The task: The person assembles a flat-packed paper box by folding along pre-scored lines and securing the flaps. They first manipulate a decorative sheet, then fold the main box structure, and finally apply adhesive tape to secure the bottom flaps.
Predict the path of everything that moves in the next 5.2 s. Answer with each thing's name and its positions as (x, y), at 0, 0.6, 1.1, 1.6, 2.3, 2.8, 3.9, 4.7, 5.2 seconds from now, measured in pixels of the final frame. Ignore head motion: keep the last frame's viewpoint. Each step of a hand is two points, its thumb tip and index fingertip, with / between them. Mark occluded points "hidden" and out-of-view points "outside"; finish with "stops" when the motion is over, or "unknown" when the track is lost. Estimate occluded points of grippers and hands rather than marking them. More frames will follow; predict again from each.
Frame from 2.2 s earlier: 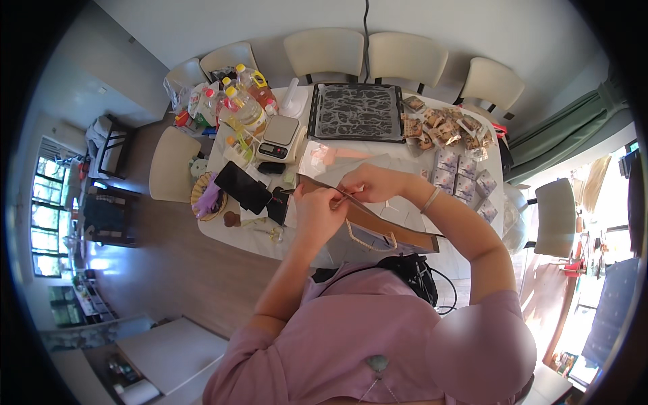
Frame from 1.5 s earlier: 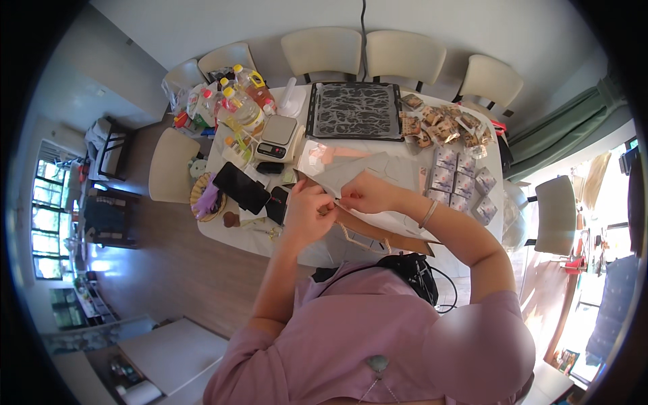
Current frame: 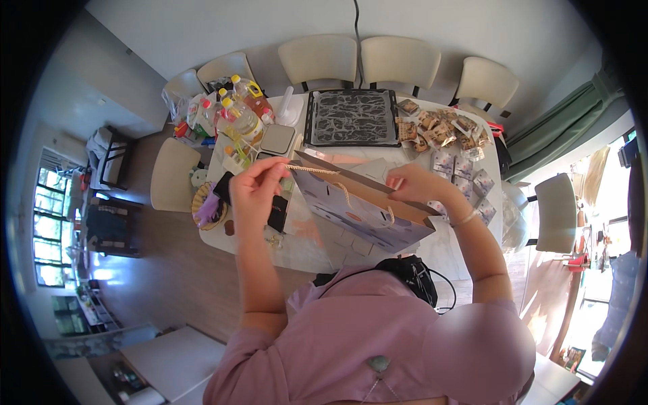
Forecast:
cream rope handle: (310, 170) (293, 157) (330, 183) (325, 184) (324, 183) stops
left hand: (282, 165)/(286, 159) (247, 136)/(235, 124) (378, 200)/(380, 189) (377, 204)/(376, 201) (375, 205)/(369, 210) (373, 207)/(369, 209) (373, 207)/(367, 210) (370, 210)/(368, 212) (367, 206)/(366, 209)
right hand: (391, 195)/(391, 188) (410, 203)/(410, 200) (392, 196)/(388, 189) (390, 200)/(385, 196) (386, 204)/(381, 198) (387, 205)/(382, 199) (387, 206)/(382, 199) (385, 212)/(380, 205) (383, 209)/(377, 203)

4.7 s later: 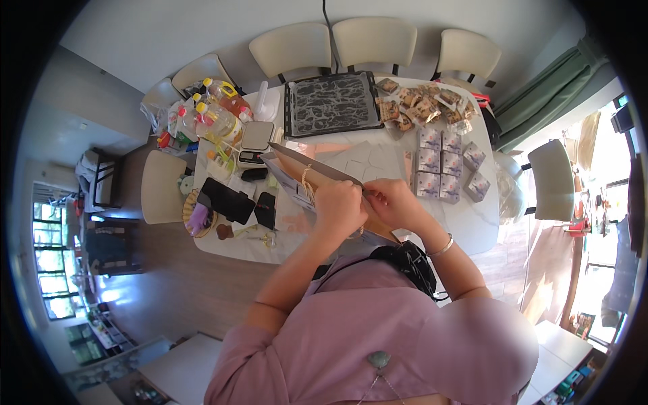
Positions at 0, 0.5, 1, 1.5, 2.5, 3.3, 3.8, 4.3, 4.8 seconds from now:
lavender printed paper gift bag: (339, 196) (337, 196) (339, 194) (338, 197) (337, 201) (339, 198) (342, 218) (343, 196) (370, 150)
cream rope handle: (306, 178) (301, 176) (302, 177) (298, 180) (294, 186) (335, 198) (360, 196) (347, 165) (390, 111)
left hand: (356, 199)/(354, 200) (353, 195)/(353, 198) (357, 198)/(354, 195) (356, 200)/(352, 196) (352, 206)/(348, 203) (337, 205)/(330, 211) (351, 204)/(332, 189) (336, 208)/(338, 202) (347, 183)/(350, 181)
right hand: (372, 199)/(366, 192) (369, 196)/(362, 190) (370, 190)/(363, 189) (364, 184)/(364, 186) (359, 202)/(357, 199) (358, 205)/(352, 193) (362, 170)/(357, 181) (370, 195)/(365, 182) (422, 133)/(418, 124)

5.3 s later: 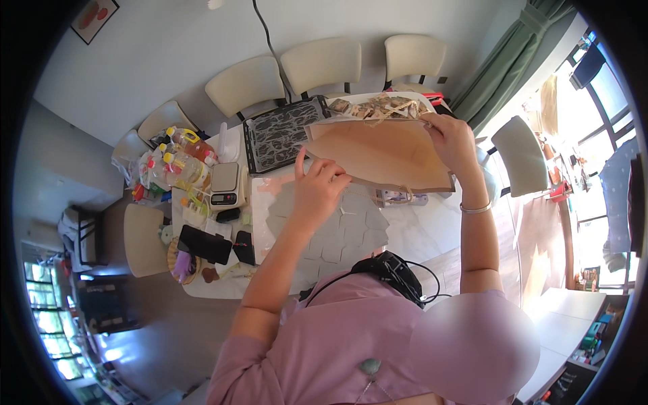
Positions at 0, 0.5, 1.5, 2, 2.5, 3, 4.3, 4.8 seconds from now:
lavender printed paper gift bag: (380, 155) (383, 104) (349, 88) (372, 121) (394, 143) stops
cream rope handle: (397, 106) (410, 78) hidden hidden hidden hidden hidden hidden
grey die-cut insert sheets: (332, 228) (332, 228) (332, 228) (332, 228) (332, 228) (299, 227) (348, 153) (377, 128)
left hand: (341, 182)/(347, 175) (328, 200)/(317, 172) (300, 256)/(284, 247) (300, 262)/(284, 250) (302, 257)/(297, 255) (279, 247)/(273, 243) (293, 217)/(291, 210) (299, 250)/(291, 245)
right hand: (428, 126)/(422, 117) (436, 114)/(435, 104) (425, 96)/(422, 85) (428, 164)/(429, 157) (398, 202)/(399, 200) (382, 231)/(381, 228) (399, 169)/(398, 165) (423, 151)/(427, 153)

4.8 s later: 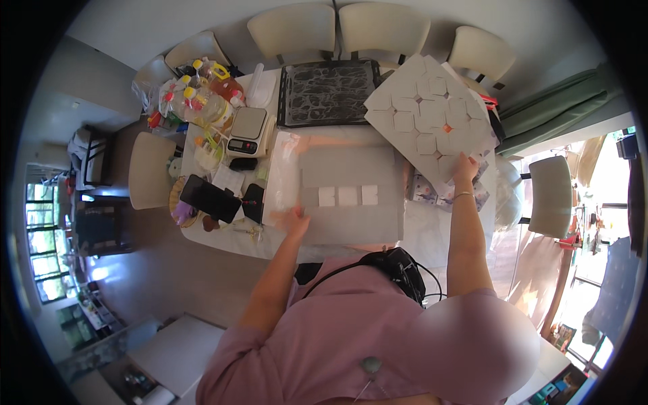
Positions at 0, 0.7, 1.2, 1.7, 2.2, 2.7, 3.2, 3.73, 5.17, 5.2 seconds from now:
plain grey flat-packed box: (349, 196) (353, 196) (295, 190) (292, 203) (290, 206) (279, 200) (267, 193) (277, 193) (298, 191) (300, 191)
lavender printed flat-packed box lid: hidden hidden (358, 188) (356, 187) (356, 189) (363, 184) (391, 188) (380, 229) (431, 117) (430, 118)
left hand: (309, 215)/(301, 208) (310, 206)/(307, 212) (259, 205)/(256, 213) (255, 214)/(253, 216) (250, 221)/(251, 226) (229, 224)/(234, 227) (230, 217)/(230, 213) (243, 213)/(242, 211) (252, 213)/(256, 211) (254, 213)/(258, 211)
right hand: (463, 153)/(466, 156) (390, 221)/(401, 204) (387, 211)/(396, 212) (381, 203)/(388, 204) (374, 200)/(375, 201) (392, 193)/(387, 186) (435, 213)/(430, 201) (403, 263)/(395, 257) (461, 153)/(460, 153) (461, 154)/(460, 154)

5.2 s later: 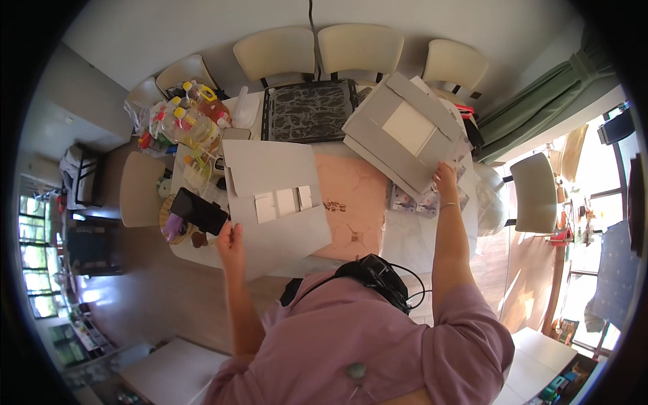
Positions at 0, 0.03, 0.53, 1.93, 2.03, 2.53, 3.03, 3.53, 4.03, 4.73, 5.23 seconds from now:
plain grey flat-packed box: (281, 204) (283, 204) (302, 208) (330, 207) (327, 203) (330, 205) (327, 207) (328, 229) (334, 219) (328, 228) (347, 203)
left hand: (238, 224)/(241, 222) (240, 224)/(243, 222) (250, 221)/(253, 220) (302, 238)/(297, 230) (296, 238)/(292, 235) (306, 272)/(305, 254) (306, 270)/(303, 255) (312, 284)/(308, 277) (308, 186)/(306, 170) (254, 185)/(252, 182) (260, 201)/(260, 199)
right hand: (439, 161)/(438, 161) (438, 163)/(438, 163) (380, 220)/(377, 226) (368, 229)/(370, 222) (369, 232)/(370, 227) (374, 266)/(362, 249) (374, 263)/(364, 247) (395, 267)/(375, 259) (396, 262)/(384, 259) (416, 246)/(418, 229) (438, 175)/(440, 165)

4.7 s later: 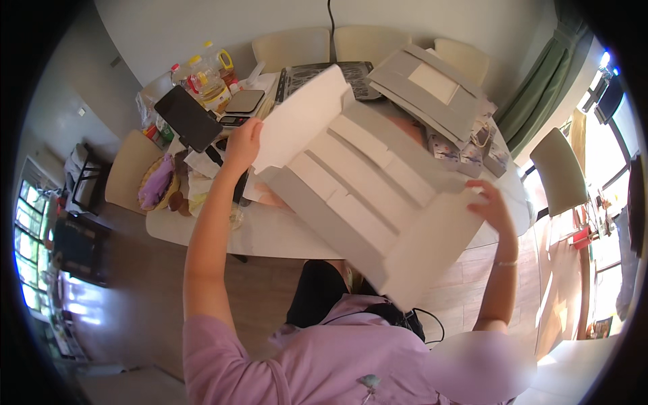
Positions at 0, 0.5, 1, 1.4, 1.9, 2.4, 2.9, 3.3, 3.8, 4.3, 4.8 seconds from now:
plain grey flat-packed box: (356, 182) (376, 166) (382, 167) (383, 168) (386, 169) (365, 139) (356, 164) (357, 172) (357, 174) stops
left hand: (263, 125)/(261, 126) (265, 168)/(266, 168) (302, 186)/(303, 172) (314, 185)/(303, 167) (341, 210)/(334, 171) (304, 178)/(297, 172) (308, 231)/(316, 221) (311, 245)/(320, 225) (324, 255)/(331, 231) (333, 261)/(341, 238) (313, 254)/(331, 232)
right hand: (470, 209)/(468, 185) (473, 132)/(473, 119) (434, 181)/(446, 157) (438, 186)/(448, 171) (430, 223)/(443, 191) (437, 186)/(443, 179) (428, 214)/(427, 213) (433, 223)/(427, 218) (427, 254)/(411, 229) (392, 259)/(388, 236) (400, 247)/(387, 232)

